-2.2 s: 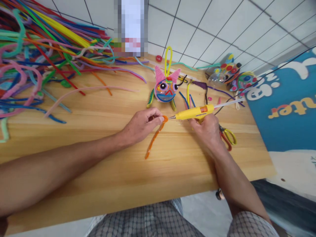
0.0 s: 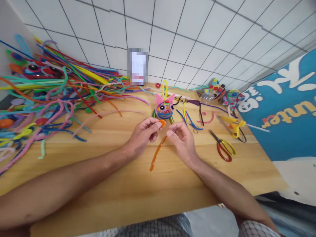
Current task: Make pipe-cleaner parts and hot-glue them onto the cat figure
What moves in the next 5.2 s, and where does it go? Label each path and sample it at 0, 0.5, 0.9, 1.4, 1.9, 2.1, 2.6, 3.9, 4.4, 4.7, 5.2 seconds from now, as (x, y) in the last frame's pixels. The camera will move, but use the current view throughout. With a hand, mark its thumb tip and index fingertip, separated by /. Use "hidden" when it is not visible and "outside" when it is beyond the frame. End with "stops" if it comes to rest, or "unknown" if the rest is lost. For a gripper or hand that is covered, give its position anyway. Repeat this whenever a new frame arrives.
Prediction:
small orange pipe-cleaner coil: (162, 123) (171, 137) (167, 130) (168, 133) stops
left hand: (164, 124)/(159, 127) (173, 135)/(167, 140) (167, 129)/(163, 134) (167, 133)/(165, 137) (166, 134)/(165, 137) (166, 133)/(165, 137) (169, 133)/(166, 138) (167, 134)/(167, 138) (166, 134)/(166, 139) stops
right hand: (166, 131)/(169, 130) (189, 118)/(186, 122) (179, 130)/(179, 131) (169, 136)/(169, 139) (169, 135)/(168, 139) (169, 135)/(168, 138) (169, 136)/(170, 140) (171, 136)/(171, 142) (169, 136)/(170, 141) (172, 135)/(175, 134) (169, 137)/(172, 135)

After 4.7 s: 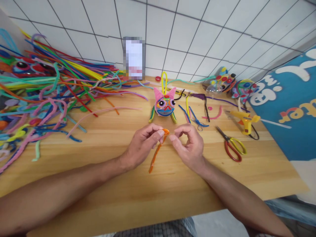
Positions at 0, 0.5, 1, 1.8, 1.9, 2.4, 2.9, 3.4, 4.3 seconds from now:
right hand: (171, 135)/(174, 134) (169, 137)/(171, 135) (179, 130)/(177, 137) (180, 133)/(182, 137) (182, 132)/(182, 137) (180, 134)/(181, 136) (187, 119)/(184, 128) (167, 136)/(168, 140) (167, 137)/(168, 143)

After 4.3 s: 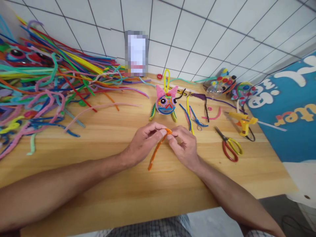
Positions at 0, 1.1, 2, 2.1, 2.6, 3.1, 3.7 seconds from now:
small orange pipe-cleaner coil: (168, 131) (168, 132) (168, 133) (169, 133) (159, 116) (148, 115) (155, 108)
left hand: (165, 132)/(168, 133) (165, 132)/(167, 135) (166, 134)/(167, 137) (166, 134)/(167, 137) (161, 114)/(155, 120) (152, 113)/(145, 121) (159, 104)/(149, 113)
right hand: (168, 135)/(169, 141) (168, 135)/(170, 143) (169, 135)/(170, 141) (169, 135)/(170, 141) (185, 121)/(182, 134) (229, 115)/(229, 126) (204, 125)/(202, 130)

